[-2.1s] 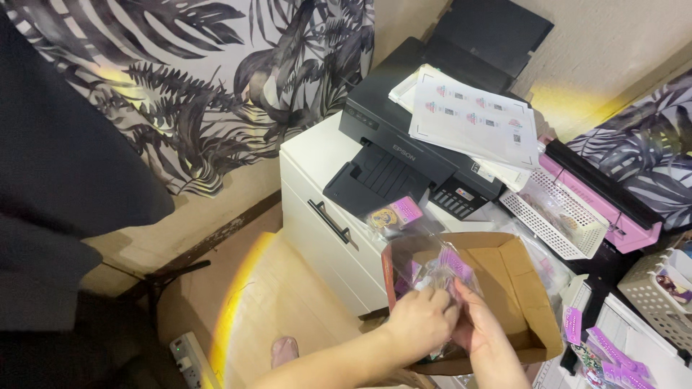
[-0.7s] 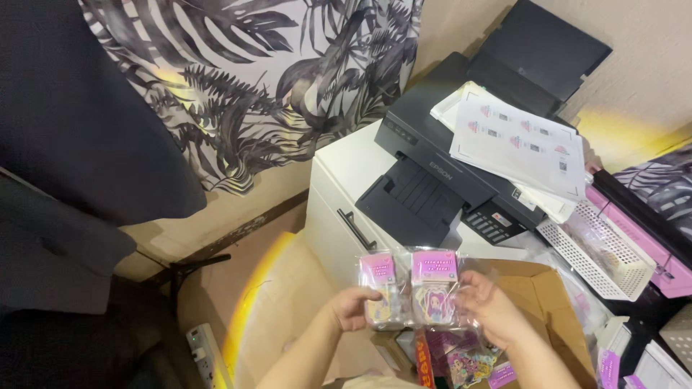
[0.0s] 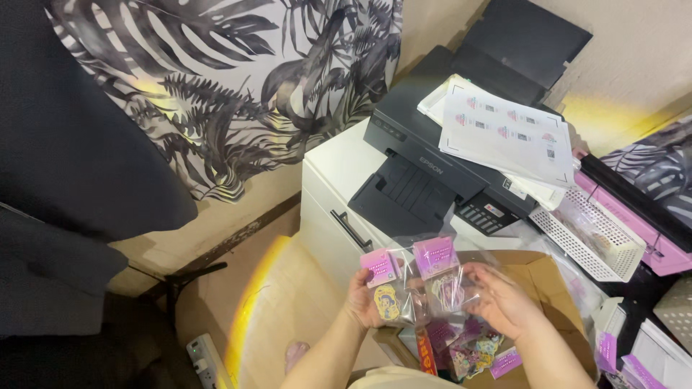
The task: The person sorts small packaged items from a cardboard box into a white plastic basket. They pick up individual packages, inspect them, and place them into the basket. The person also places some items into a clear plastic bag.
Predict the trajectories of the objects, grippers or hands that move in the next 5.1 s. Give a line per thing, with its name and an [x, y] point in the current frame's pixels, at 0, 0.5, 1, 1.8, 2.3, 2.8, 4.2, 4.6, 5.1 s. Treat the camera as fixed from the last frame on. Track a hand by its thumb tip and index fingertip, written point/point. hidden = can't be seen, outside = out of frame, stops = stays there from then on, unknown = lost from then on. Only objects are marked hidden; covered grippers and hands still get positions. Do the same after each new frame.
clear plastic bag of sticker packs: [416, 283] [433, 280] [426, 289] [412, 287] [419, 282] [411, 284] [389, 269] [402, 200] [390, 205]
left hand: [370, 276]/[404, 270] [384, 279]/[429, 289] [383, 275]/[425, 278] [369, 245]/[427, 263] [394, 254]/[424, 276] [365, 254]/[423, 262] [385, 272]/[394, 274] [390, 211]/[383, 200] [382, 211]/[355, 197]
right hand: [479, 276]/[465, 274] [489, 266]/[475, 265] [527, 262]/[504, 263] [505, 333]/[481, 302] [456, 318]/[462, 312] [443, 324]/[454, 310] [417, 294]/[408, 285] [474, 324]/[465, 314] [474, 331]/[477, 318]

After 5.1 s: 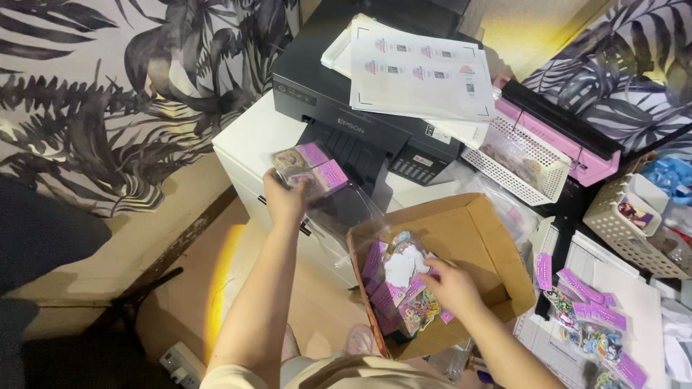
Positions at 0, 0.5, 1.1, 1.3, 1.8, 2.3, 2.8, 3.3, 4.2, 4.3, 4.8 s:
blue and white cartoon sticker pack: hidden hidden [438, 273] [432, 272] [533, 296] [577, 291] hidden hidden hidden hidden hidden
pastel character sticker pack: hidden hidden [415, 302] [411, 294] [406, 288] [345, 287] [317, 322] [332, 308] [328, 339] [329, 333] [324, 332]
multicolored character sticker pack: hidden hidden hidden hidden hidden hidden hidden hidden [463, 264] [473, 276] [430, 303]
left hand: [307, 186]/[275, 177] [315, 250]/[275, 238] [426, 327]/[405, 294] [424, 310]/[411, 284] [413, 315]/[412, 302] [361, 297]/[361, 280] [315, 324]/[330, 309] [315, 313]/[339, 288] [302, 344]/[332, 319] [301, 337]/[337, 319] [300, 335]/[331, 316]
right hand: [423, 283]/[425, 269] [411, 278]/[416, 261] [453, 267]/[445, 269] [445, 272]/[440, 273] [549, 303]/[549, 294] [567, 299]/[580, 286] [545, 261]/[548, 264] [610, 302]/[627, 289] [470, 262]/[470, 260] [479, 273]/[470, 265] [441, 299]/[456, 295]

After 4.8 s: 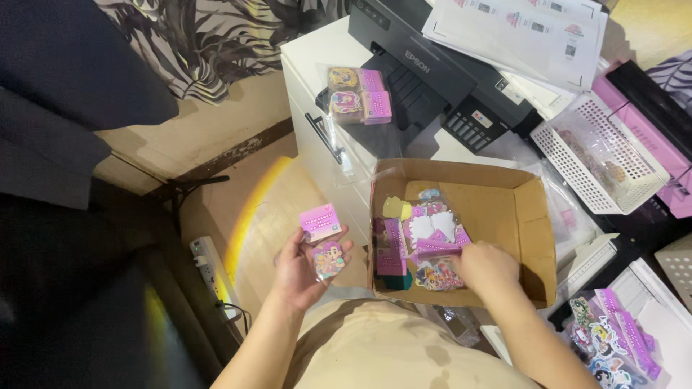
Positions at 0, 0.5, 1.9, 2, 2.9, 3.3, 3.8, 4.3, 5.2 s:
pastel character sticker pack: [323, 241] [315, 240] [306, 226] [314, 220] [294, 236] [315, 241] [353, 231] [443, 239] hidden
multicolored character sticker pack: [438, 264] [438, 261] [482, 250] [536, 264] [619, 328] [619, 328] hidden hidden hidden
pink-haired girl sticker pack: [431, 227] [431, 227] [431, 227] [431, 227] [444, 230] [480, 230] [517, 263] [457, 278] [352, 245]
left hand: [301, 234]/[335, 231] [293, 233]/[327, 228] [284, 217]/[312, 210] [293, 211]/[320, 205] [274, 232]/[301, 221] [293, 233]/[329, 226] [334, 218]/[369, 218] [430, 217]/[468, 240] [342, 240]/[379, 238]
right hand: [450, 263]/[469, 268] [448, 268]/[445, 255] [489, 265]/[496, 233] [536, 279]/[574, 247] [438, 253]/[460, 223] [494, 241]/[498, 229] [554, 258]/[554, 250] [478, 256]/[472, 238] [448, 279]/[456, 251]

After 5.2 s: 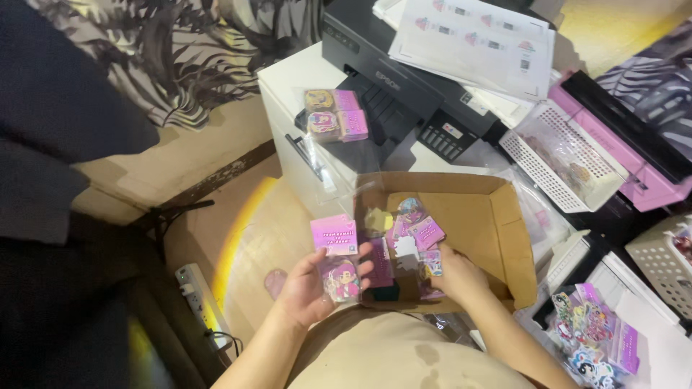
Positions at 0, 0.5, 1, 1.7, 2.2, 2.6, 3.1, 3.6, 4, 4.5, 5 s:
pink-haired girl sticker pack: [338, 260] [341, 265] [439, 277] [303, 241] [283, 274] [302, 257] [306, 258] [302, 260] [305, 258] [285, 256] [274, 256]
Pokemon logo sticker pack: [431, 270] [473, 259] [462, 286] [537, 317] [594, 341] stops
orange dragon sticker pack: hidden [445, 273] [445, 273] [445, 273] [445, 273] [445, 273] [445, 273] [449, 273] [448, 276] [472, 264] [398, 267]
colorful Pokemon sticker pack: hidden hidden hidden hidden hidden [422, 239] [456, 239] [413, 261] [413, 261] [413, 261] hidden
left hand: [326, 255]/[363, 251] [329, 259]/[359, 252] [445, 299]/[446, 291] [281, 237]/[309, 224] [257, 271]/[288, 251] [280, 251]/[312, 236] [283, 252]/[312, 238] [279, 254]/[310, 239] [283, 252]/[313, 237] [261, 252]/[292, 233] [251, 255]/[280, 234]
right hand: [435, 286]/[440, 259] [479, 273]/[477, 260] [455, 287]/[460, 288] [560, 287]/[581, 277] [398, 278]/[395, 247] [425, 266]/[426, 245] [473, 245]/[470, 240] [453, 282]/[470, 248] [450, 290]/[473, 248] [483, 269]/[470, 233] [421, 279]/[426, 252]

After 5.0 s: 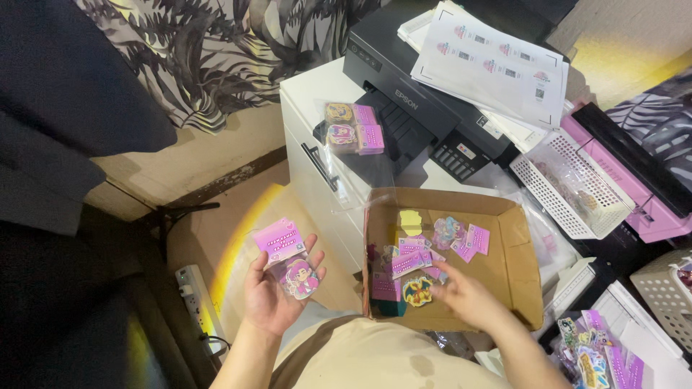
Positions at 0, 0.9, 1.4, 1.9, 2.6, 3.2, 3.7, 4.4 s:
pink-haired girl sticker pack: [291, 260] [335, 245] [316, 251] [294, 271] hidden hidden hidden hidden
orange dragon sticker pack: [415, 279] [582, 306] [592, 334] [603, 363] stops
pink character sticker pack: hidden [411, 235] [411, 235] [420, 243] [395, 267] [350, 253] hidden hidden
blue-haired character sticker pack: hidden [433, 262] [433, 262] [433, 262] [433, 262] [419, 268] [347, 289] [374, 267]
yellow character sticker pack: hidden hidden hidden hidden hidden hidden [411, 250] [401, 239]
left hand: [267, 258]/[296, 239] [314, 234]/[342, 225] [294, 242]/[324, 232] [268, 267]/[303, 251] [405, 279]/[412, 266] [325, 243]/[366, 242] [343, 277]/[376, 269] [358, 256]/[389, 271]
right hand: [431, 294]/[436, 267] [572, 326]/[586, 307] [564, 302]/[578, 290] [440, 274]/[417, 254] [440, 223]/[434, 222] [433, 264]/[422, 261] [411, 281]/[391, 243] [413, 272]/[416, 247]

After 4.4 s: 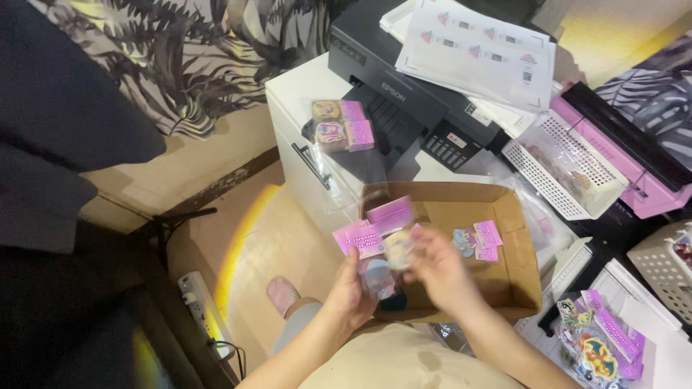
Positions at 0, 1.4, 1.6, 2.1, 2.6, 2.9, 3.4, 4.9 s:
teal-haired character sticker pack: [476, 240] hidden [461, 239] [432, 256] [384, 283] [372, 275] [358, 269] hidden
pale blue character sticker pack: hidden hidden hidden hidden [441, 242] [440, 233] [440, 224] [413, 261]
left hand: [353, 252]/[386, 265] [357, 272]/[386, 265] [339, 271]/[388, 272] [356, 280]/[391, 281] [373, 250]/[409, 274] [375, 266]/[402, 263] [349, 245]/[381, 249] [382, 238]/[374, 225]
right hand: [409, 264]/[411, 240] [438, 241]/[442, 219] [456, 259]/[456, 231] [471, 242]/[456, 215] [396, 335]/[378, 298] [430, 256]/[459, 225] [445, 252]/[441, 238] [417, 261]/[410, 247]

